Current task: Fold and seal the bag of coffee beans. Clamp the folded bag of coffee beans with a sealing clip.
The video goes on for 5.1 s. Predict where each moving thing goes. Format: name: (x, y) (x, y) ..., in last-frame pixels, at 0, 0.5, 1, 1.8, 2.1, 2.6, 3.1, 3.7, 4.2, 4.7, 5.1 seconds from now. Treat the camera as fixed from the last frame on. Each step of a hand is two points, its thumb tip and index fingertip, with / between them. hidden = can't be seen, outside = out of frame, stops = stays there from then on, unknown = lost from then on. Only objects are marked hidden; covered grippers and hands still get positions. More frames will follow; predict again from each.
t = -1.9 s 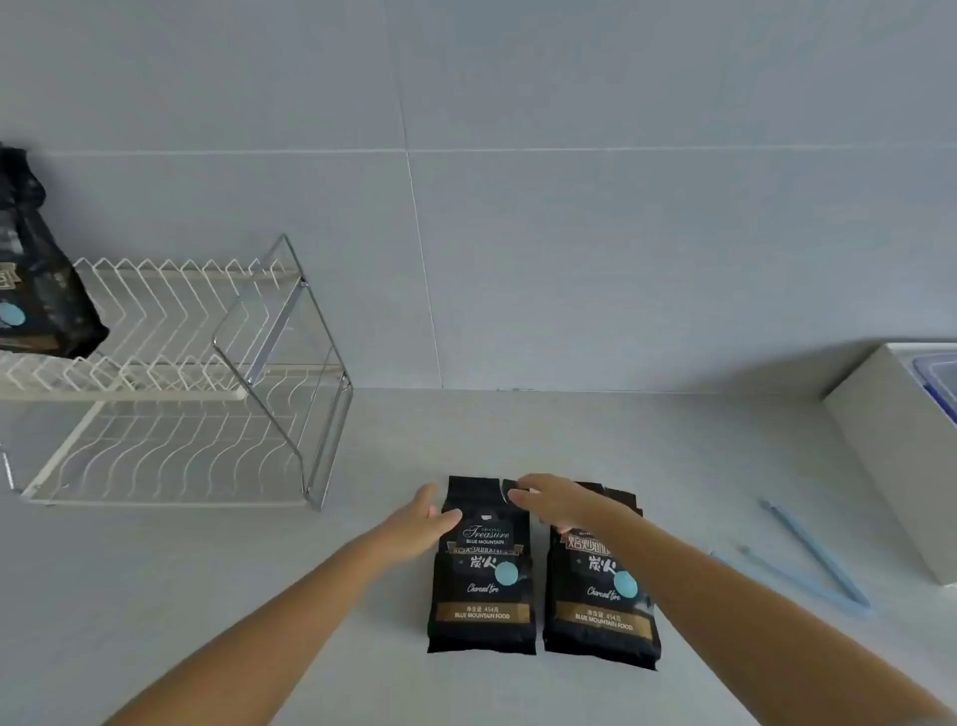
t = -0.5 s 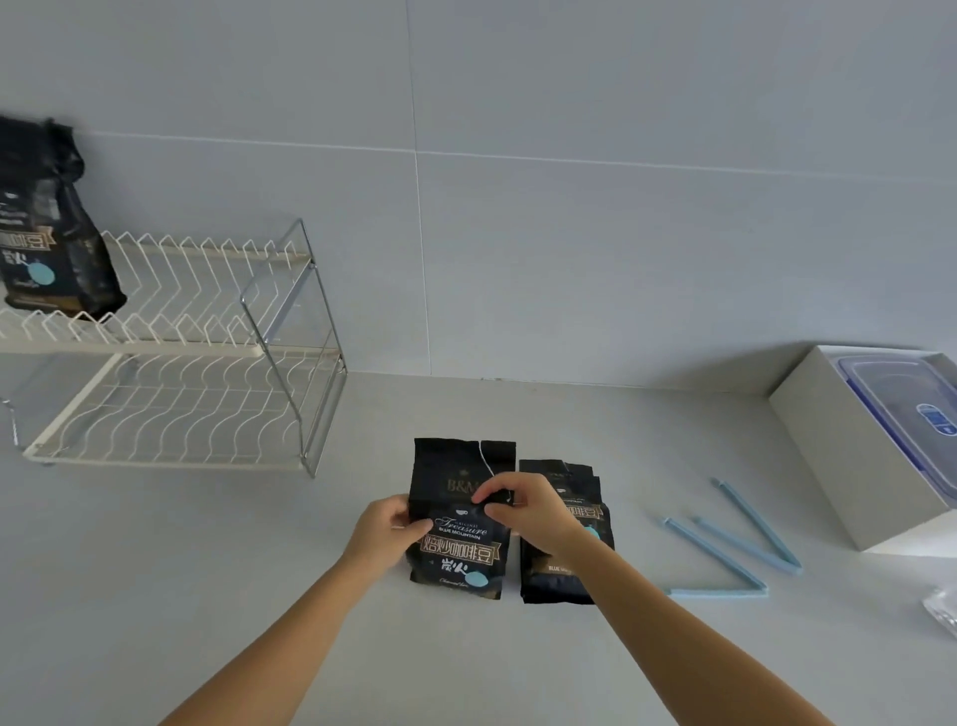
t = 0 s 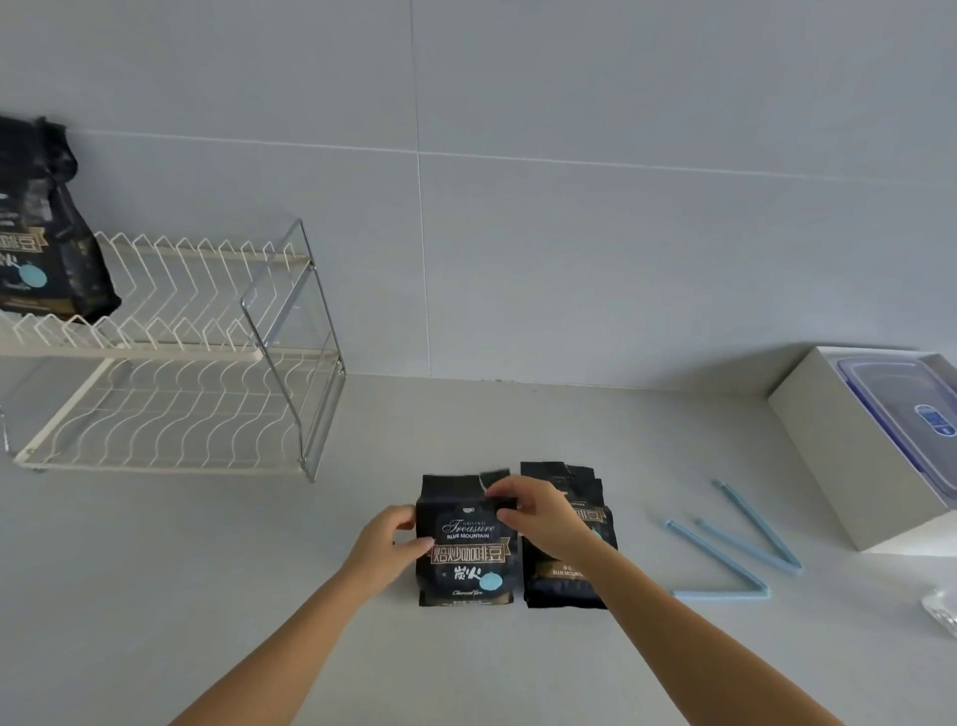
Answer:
black coffee bean bag: (467, 545) (465, 542) (465, 548) (467, 555) (468, 565) (468, 562) (468, 556) (468, 557) (468, 565) (466, 570) (465, 576)
light blue sealing clip: (721, 560) (721, 560) (721, 560) (721, 560) (721, 560) (721, 560) (707, 549) (626, 487) (493, 525) (457, 537) (442, 540)
left hand: (430, 540)/(426, 519) (436, 525)/(427, 517) (439, 543)/(435, 529) (447, 532)/(443, 510) (450, 555)/(435, 520) (464, 547)/(460, 525) (462, 535)/(460, 535) (462, 536)/(459, 533) (463, 548)/(460, 539) stops
right hand: (499, 513)/(485, 498) (486, 538)/(496, 478) (482, 534)/(483, 496) (487, 543)/(486, 509) (491, 544)/(489, 520) (511, 534)/(500, 511) (724, 602)/(722, 562) (631, 507)/(633, 506) (512, 533)/(517, 520) (469, 537)/(457, 512) (450, 538)/(447, 520)

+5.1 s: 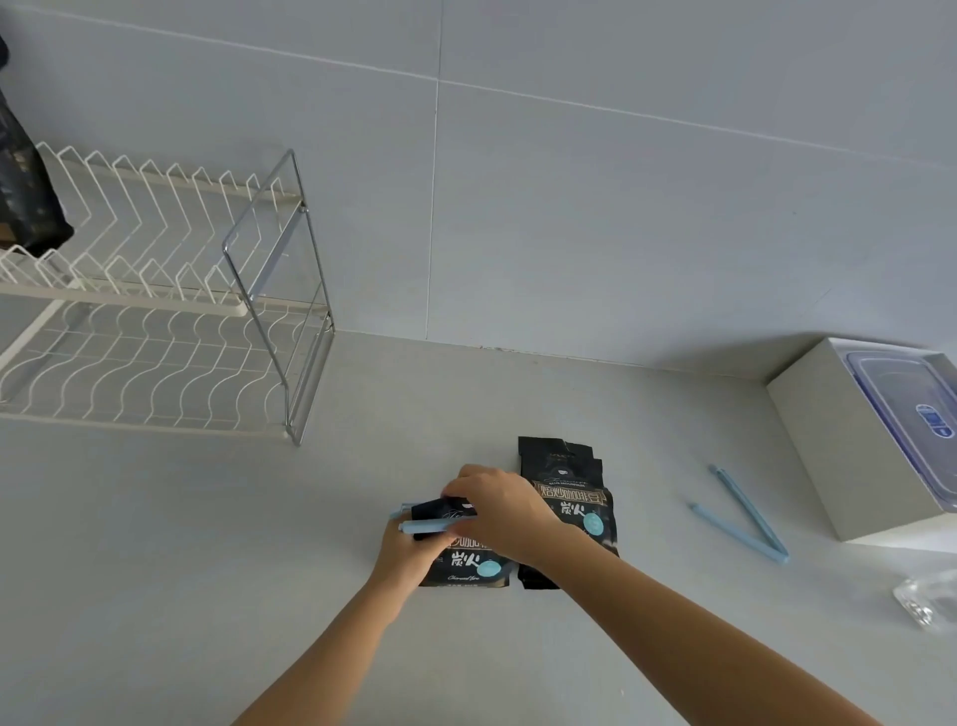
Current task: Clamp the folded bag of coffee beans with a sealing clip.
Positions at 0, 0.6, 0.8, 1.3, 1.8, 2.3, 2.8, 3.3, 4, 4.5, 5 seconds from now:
black coffee bean bag: (464, 557) (454, 565) (453, 567) (448, 561) (447, 567) (444, 571) (440, 567) (449, 573) (474, 710) (480, 696) (469, 607)
light blue sealing clip: (446, 524) (445, 521) (444, 524) (453, 527) (456, 532) (459, 539) (440, 560) (464, 600) (439, 662) (444, 652) (483, 595)
left hand: (466, 528)/(459, 527) (435, 544)/(437, 542) (441, 544)/(448, 542) (387, 533)/(388, 532) (397, 534)/(400, 536) (403, 524)/(396, 551) (422, 552)/(412, 576) (416, 591)/(413, 585) (437, 657)/(435, 652) (445, 657)/(425, 662) (417, 600)/(404, 554)
right hand: (450, 518)/(447, 498) (408, 516)/(397, 507) (405, 513)/(397, 508) (401, 520)/(400, 514) (399, 523)/(400, 515) (399, 532)/(403, 516) (416, 567)/(436, 541) (422, 596)/(442, 593) (442, 685)/(458, 669) (452, 651)/(473, 663) (523, 608)/(514, 577)

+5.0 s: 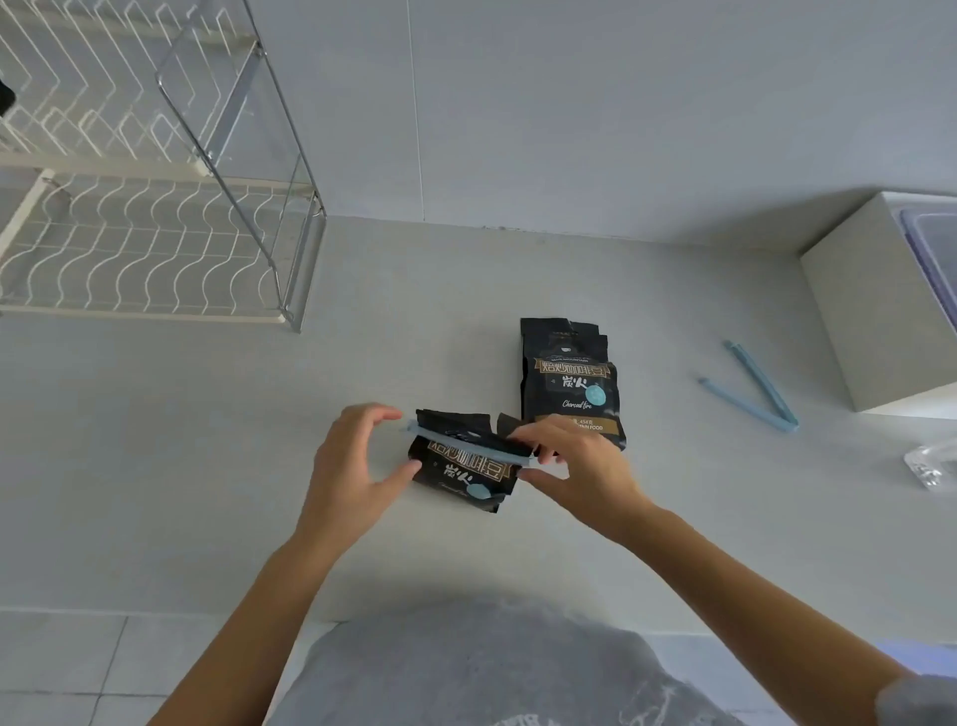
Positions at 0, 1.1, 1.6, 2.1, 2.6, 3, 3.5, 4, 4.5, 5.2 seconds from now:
black coffee bean bag: (467, 466) (484, 459) (491, 455) (488, 463) (489, 464) (493, 471) (493, 471) (470, 473) (477, 499) (476, 487)
light blue sealing clip: (473, 448) hidden hidden hidden hidden hidden (501, 459) (490, 467) (478, 474) (472, 465)
left hand: (416, 460)/(401, 420) (502, 464)/(505, 460) (522, 445)/(498, 435) (483, 469)/(476, 468) (507, 459)/(496, 453) (514, 475)/(503, 469) (498, 458)/(504, 444) (462, 464)/(460, 455) (462, 468)/(466, 463) (463, 452)/(461, 420)
right hand: (519, 466)/(510, 439) (515, 455)/(509, 448) (505, 451)/(508, 439) (505, 461)/(504, 458) (508, 461)/(513, 454) (513, 469)/(514, 467) (522, 459)/(528, 452) (479, 443)/(490, 449) (491, 450)/(496, 460) (489, 434)/(492, 436)

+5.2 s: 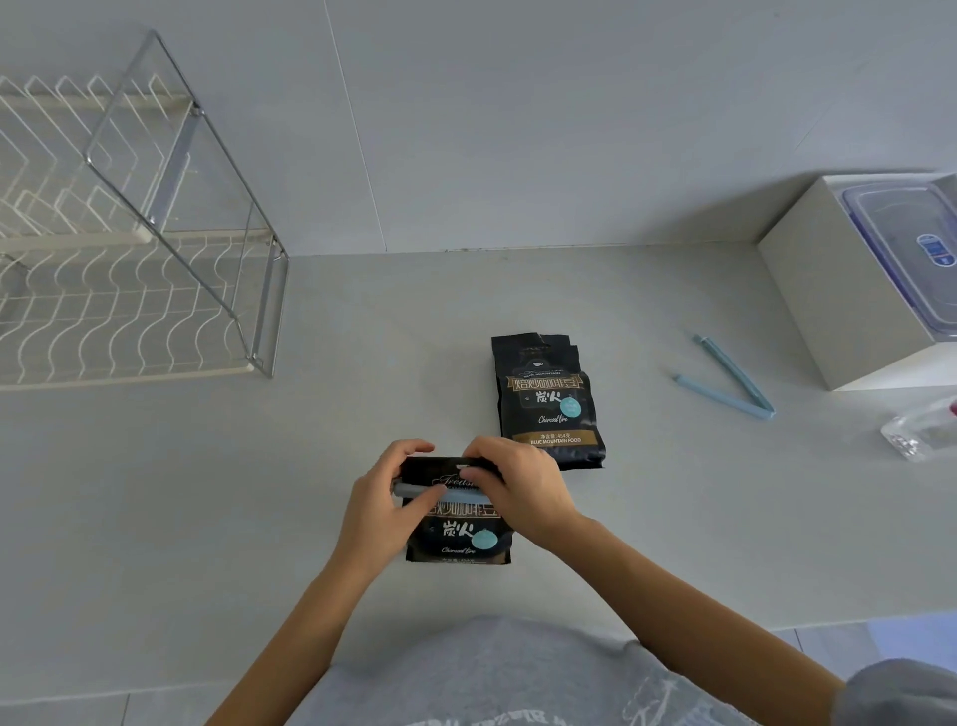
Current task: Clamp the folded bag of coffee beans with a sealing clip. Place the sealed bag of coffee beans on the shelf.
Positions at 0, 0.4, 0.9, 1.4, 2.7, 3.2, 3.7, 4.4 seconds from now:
black coffee bean bag: (458, 518) (475, 524) (478, 510) (479, 477) (5, 23) (43, 127) (56, 166) (61, 141)
light blue sealing clip: (452, 495) (467, 500) (475, 485) (481, 451) outside (25, 96) (36, 138) (49, 122)
left hand: (441, 483)/(436, 452) (459, 476)/(441, 447) (462, 484)/(439, 441) (458, 466)/(445, 473) outside outside outside outside
right hand: (465, 463)/(469, 464) (444, 456)/(451, 462) (458, 438)/(464, 443) (542, 492)/(533, 508) outside outside outside outside

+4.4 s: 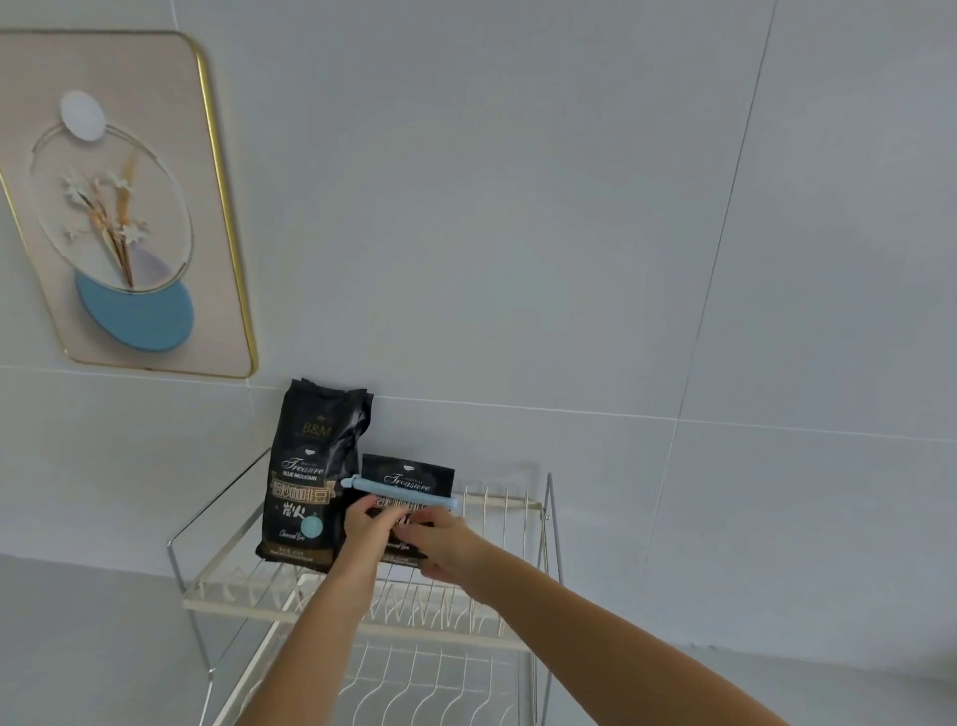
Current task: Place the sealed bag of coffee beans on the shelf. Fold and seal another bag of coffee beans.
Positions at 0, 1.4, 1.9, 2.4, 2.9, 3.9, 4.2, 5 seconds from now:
black coffee bean bag: (404, 507) (379, 505) (379, 505) (379, 505) (379, 505) (379, 505) (379, 505) hidden
light blue sealing clip: (399, 493) (372, 467) (372, 467) hidden hidden hidden hidden hidden
left hand: (407, 508)/(389, 496) outside/(753, 640) outside outside outside outside outside outside
right hand: (392, 529)/(401, 519) (817, 714)/(809, 628) outside outside outside outside outside outside

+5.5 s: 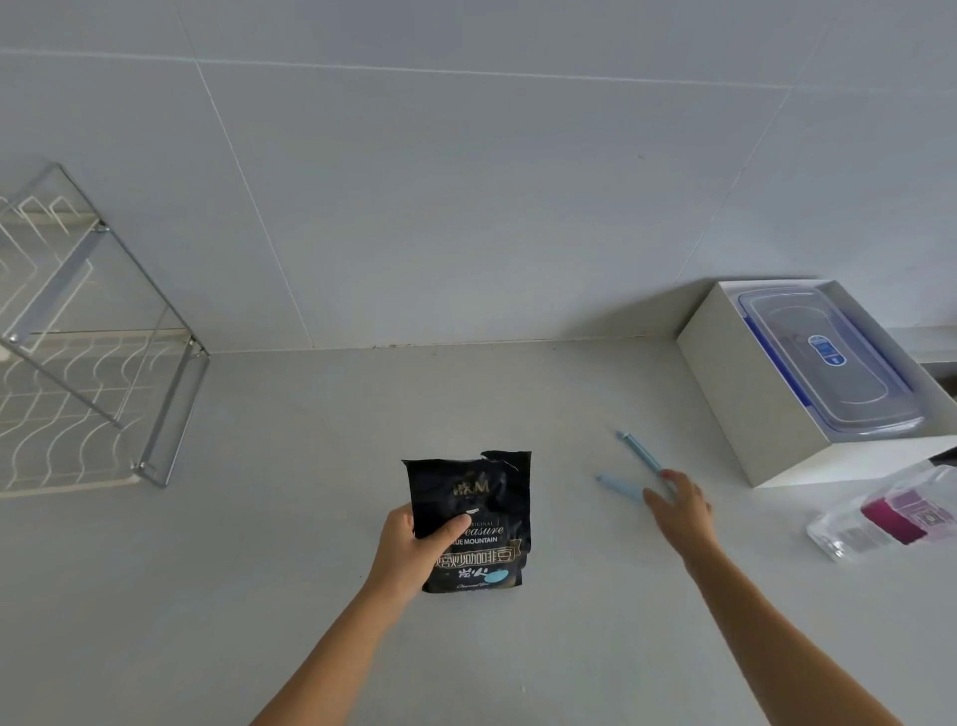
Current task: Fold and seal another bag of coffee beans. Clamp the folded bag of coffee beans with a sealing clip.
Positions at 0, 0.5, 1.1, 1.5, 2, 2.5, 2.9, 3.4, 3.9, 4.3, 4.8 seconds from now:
black coffee bean bag: (473, 524) (473, 519) (471, 519) (471, 525) (475, 555) (475, 545) (475, 539) (475, 539) (475, 545) (472, 546) (462, 550)
light blue sealing clip: (649, 463) (547, 529) (535, 519) (535, 519) (535, 519) (535, 519) (535, 519) (573, 478) (478, 517) (421, 523) (351, 530)
left hand: (468, 515)/(461, 507) (441, 504)/(424, 483) (452, 503)/(459, 468) (461, 520)/(469, 484) (463, 546)/(439, 487) (471, 525)/(469, 498) (470, 518)/(468, 511) (469, 518)/(468, 511) (471, 517)/(469, 501) (471, 516)/(467, 500) (472, 520)/(468, 514)
right hand: (645, 497)/(659, 479) (545, 554)/(548, 537) (506, 500)/(491, 473) (496, 522)/(487, 471) (496, 539)/(493, 521) (503, 513)/(495, 509) (553, 511)/(544, 507) (594, 518)/(598, 511) (533, 509)/(536, 496) (502, 514)/(490, 475) (453, 532)/(449, 495)

